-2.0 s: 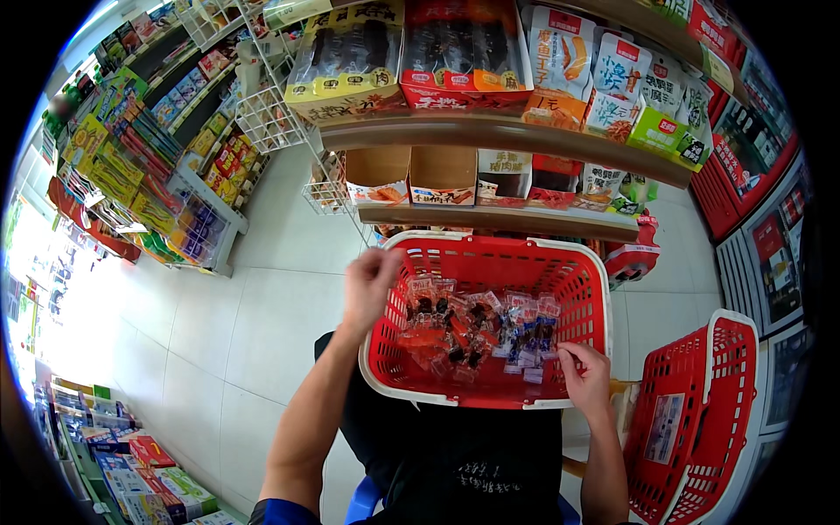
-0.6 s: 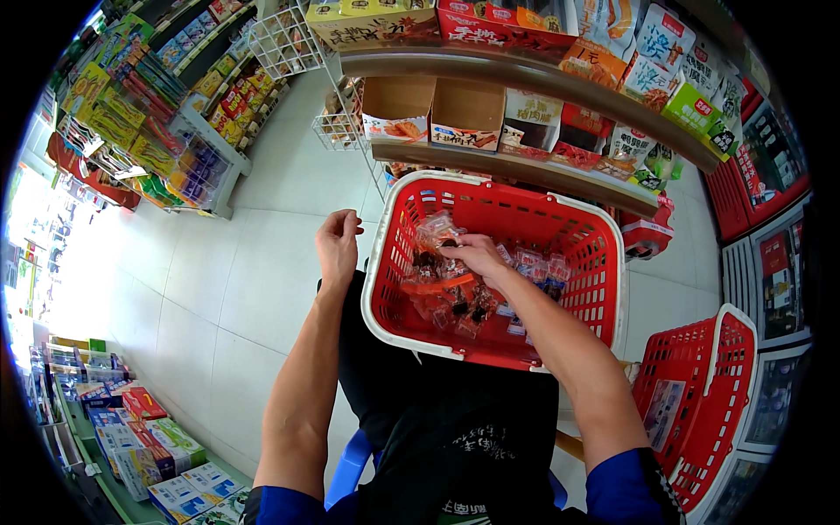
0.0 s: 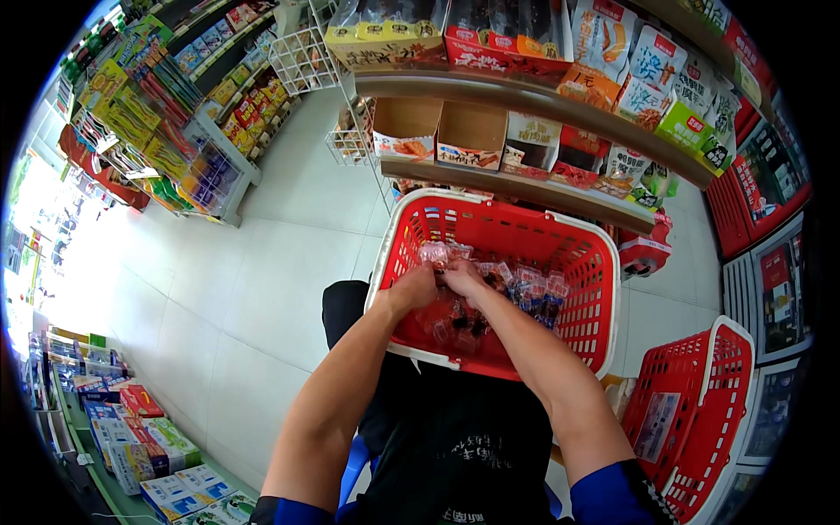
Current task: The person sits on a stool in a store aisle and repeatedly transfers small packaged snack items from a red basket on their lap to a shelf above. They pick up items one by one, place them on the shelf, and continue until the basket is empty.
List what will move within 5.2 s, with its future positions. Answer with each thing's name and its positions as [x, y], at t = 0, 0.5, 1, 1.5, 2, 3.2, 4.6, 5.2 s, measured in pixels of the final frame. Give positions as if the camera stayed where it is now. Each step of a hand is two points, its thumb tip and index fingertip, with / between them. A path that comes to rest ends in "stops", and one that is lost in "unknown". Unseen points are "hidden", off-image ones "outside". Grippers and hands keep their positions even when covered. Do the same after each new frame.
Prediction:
clear and orange snack packet: [437, 265] [478, 252] [473, 227] [422, 127] [433, 143] [417, 123] [417, 117] [422, 112]
left hand: [429, 283]/[427, 274] [467, 271]/[470, 251] [460, 251]/[460, 225] [401, 157]/[387, 125] [423, 168]/[400, 112] [418, 174]/[421, 152] [454, 172]/[434, 128] [442, 170]/[434, 141]
right hand: [433, 277]/[432, 274] [480, 261]/[482, 239] [480, 228]/[475, 208] [455, 116]/[453, 116] [464, 133]/[460, 133] [443, 96]/[444, 84] [442, 97]/[442, 89] [498, 205]/[493, 183]

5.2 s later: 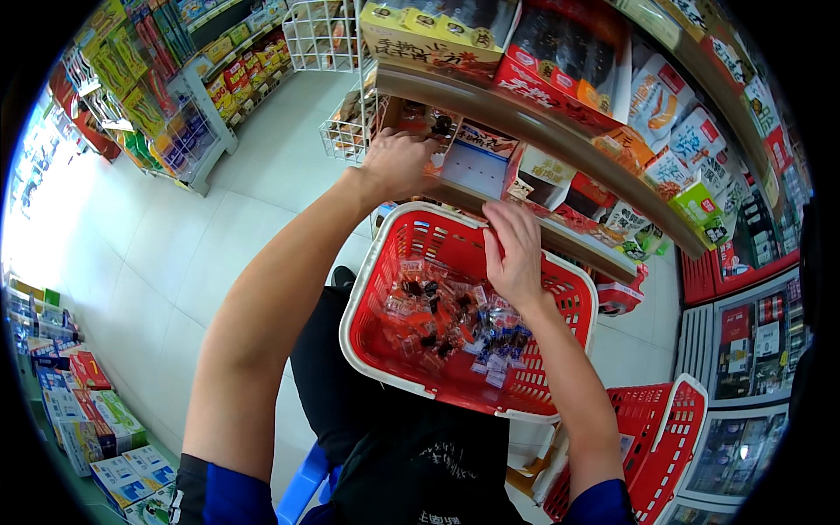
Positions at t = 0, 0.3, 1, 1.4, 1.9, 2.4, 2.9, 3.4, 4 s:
clear and orange snack packet: hidden hidden hidden [423, 291] [423, 277] [428, 281] [452, 285] [436, 134] [431, 123]
left hand: [435, 183]/[432, 149] [425, 190]/[422, 159] [438, 176]/[437, 138] [409, 301]/[405, 283] [420, 298]/[406, 257] [422, 294]/[410, 257] [443, 288]/[443, 279] [409, 191]/[415, 148] [426, 185]/[426, 141]
right hand: [490, 234]/[491, 210] [486, 283]/[485, 263] [489, 288]/[486, 268] [433, 302]/[436, 300] [428, 292]/[430, 295] [435, 299]/[435, 287] [463, 287]/[461, 275] [472, 139]/[468, 130] [440, 91]/[450, 80]

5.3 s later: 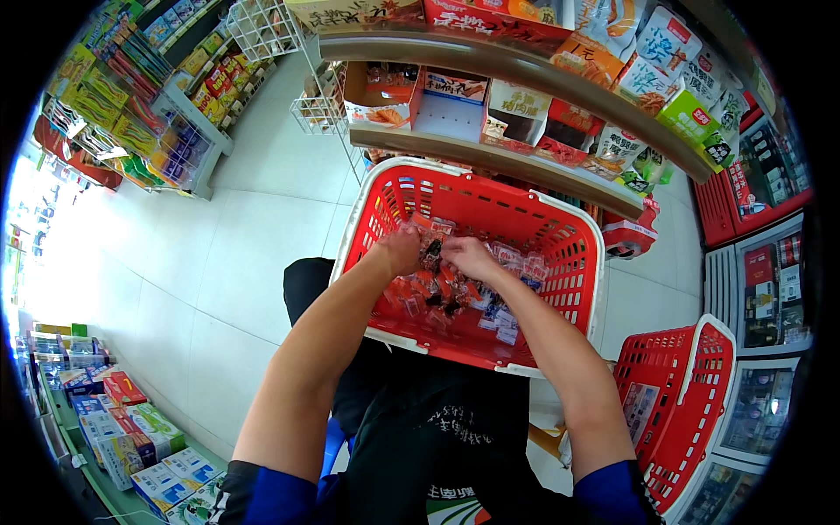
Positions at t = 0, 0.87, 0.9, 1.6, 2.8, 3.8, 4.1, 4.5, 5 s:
clear and orange snack packet: [432, 249] [450, 230] [450, 228] [451, 235] [399, 89] [385, 82] [395, 81] [397, 78] hidden
left hand: [416, 262]/[406, 233] [427, 258]/[430, 242] [427, 258]/[430, 241] [416, 263]/[420, 246] [408, 178]/[410, 127] [407, 147]/[395, 109] [408, 146]/[397, 97] [410, 138]/[407, 87] [392, 135]/[391, 99]
right hand: [440, 254]/[439, 252] [482, 209]/[471, 215] [484, 209]/[473, 215] [496, 216]/[481, 221] [428, 77]/[424, 76] [396, 65]/[394, 50] [399, 47]/[406, 44] [404, 55]/[404, 46] [427, 122]/[413, 108]

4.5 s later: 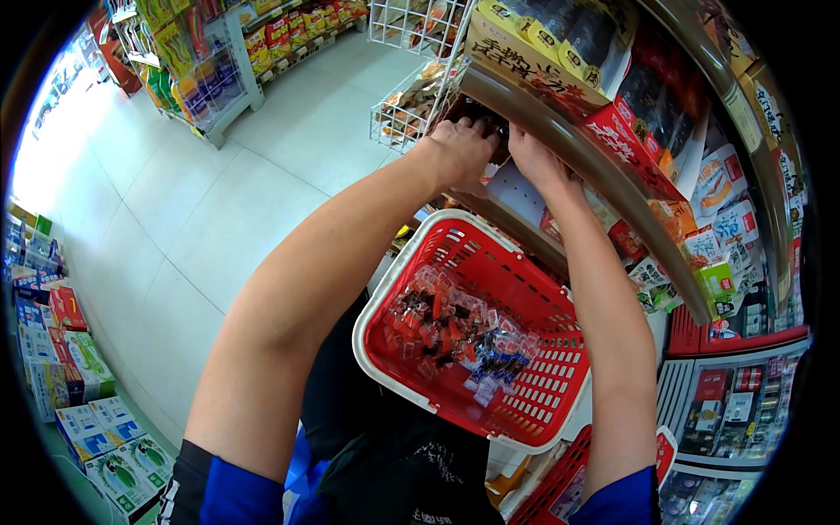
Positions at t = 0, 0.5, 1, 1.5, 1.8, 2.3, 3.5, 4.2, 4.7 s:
clear and orange snack packet: hidden hidden [454, 298] [496, 288] [527, 204] [496, 133] hidden hidden hidden
left hand: [477, 191]/[492, 138] [465, 183]/[480, 148] [433, 303]/[434, 294] [472, 269]/[470, 274] [464, 198]/[470, 193] [469, 181]/[493, 151] [494, 165]/[497, 144] [419, 303]/[421, 274] [421, 298]/[423, 286]
right hand: [512, 111]/[512, 100] [514, 194]/[510, 175] [458, 317]/[463, 297] [520, 290]/[514, 286] [567, 219]/[550, 213] [513, 140]/[513, 134] [526, 197]/[528, 176] [440, 296]/[452, 274] [449, 303]/[468, 275]

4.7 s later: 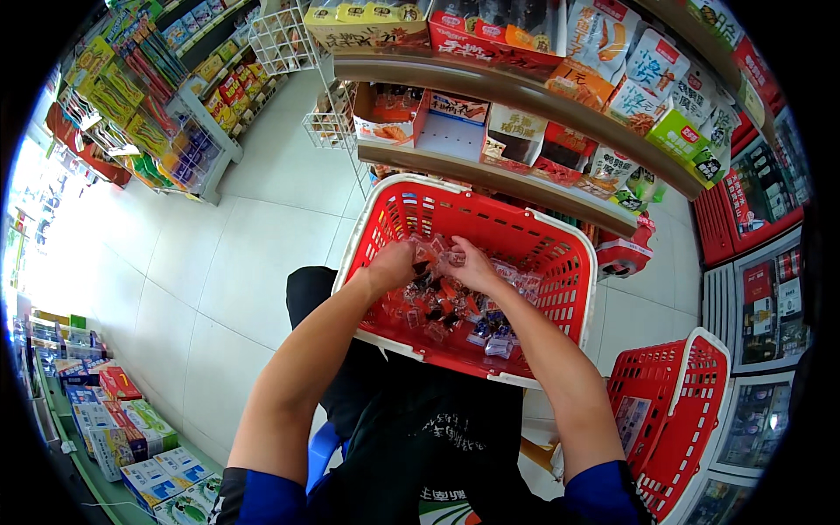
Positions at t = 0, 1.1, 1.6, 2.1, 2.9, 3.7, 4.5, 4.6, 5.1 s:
clear and orange snack packet: [430, 256] [396, 101] [404, 99] [411, 101] hidden hidden hidden hidden hidden
clear and orange snack packet: hidden hidden hidden hidden hidden hidden [441, 276] [443, 269] [445, 229]
left hand: [409, 269]/[409, 257] [376, 144]/[372, 114] [384, 137]/[396, 116] [392, 142]/[417, 116] [397, 138]/[418, 105] [430, 305]/[425, 278] [432, 303]/[430, 281] [433, 293]/[434, 271] [422, 240]/[426, 226]
right hand: [440, 267]/[453, 236] [433, 98]/[429, 91] [423, 81]/[422, 72] [427, 68]/[435, 68] [446, 149]/[439, 125] [445, 289]/[437, 280] [444, 276]/[448, 274] [449, 270]/[451, 265] [478, 212]/[469, 223]

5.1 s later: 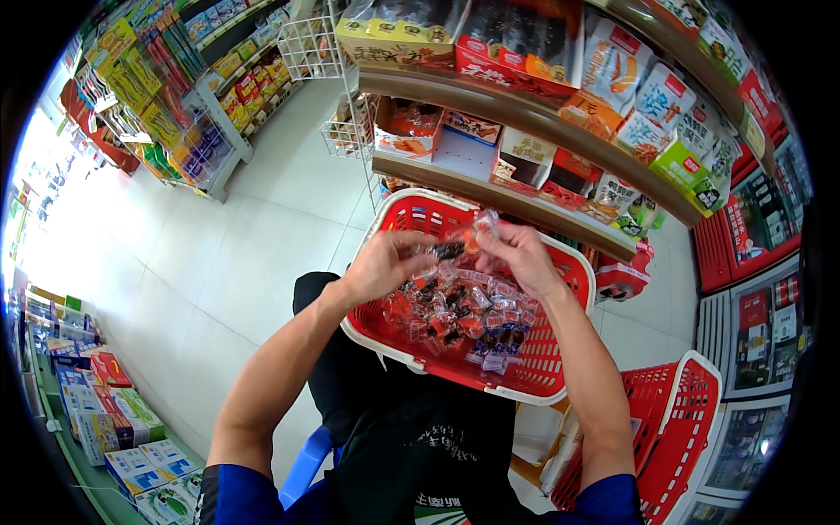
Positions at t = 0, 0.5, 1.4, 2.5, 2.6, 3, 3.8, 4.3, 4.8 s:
clear and orange snack packet: [453, 245] [418, 123] [415, 122] hidden hidden hidden hidden hidden hidden
clear and orange snack packet: hidden hidden hidden hidden hidden [452, 292] [471, 252] [432, 130] [425, 119]
left hand: [429, 255]/[434, 241] [420, 186]/[421, 141] [414, 166]/[410, 140] [415, 162]/[423, 125] [418, 170]/[426, 139] [421, 289]/[425, 269] [447, 264]/[449, 261] [409, 183]/[407, 147] [423, 140]/[423, 128]
right hand: [486, 231]/[476, 240] [450, 120]/[448, 111] [424, 95]/[430, 88] [445, 143]/[436, 116] [458, 176]/[449, 153] [466, 281]/[467, 273] [505, 237]/[498, 238] [463, 133]/[463, 128] [432, 99]/[437, 93]

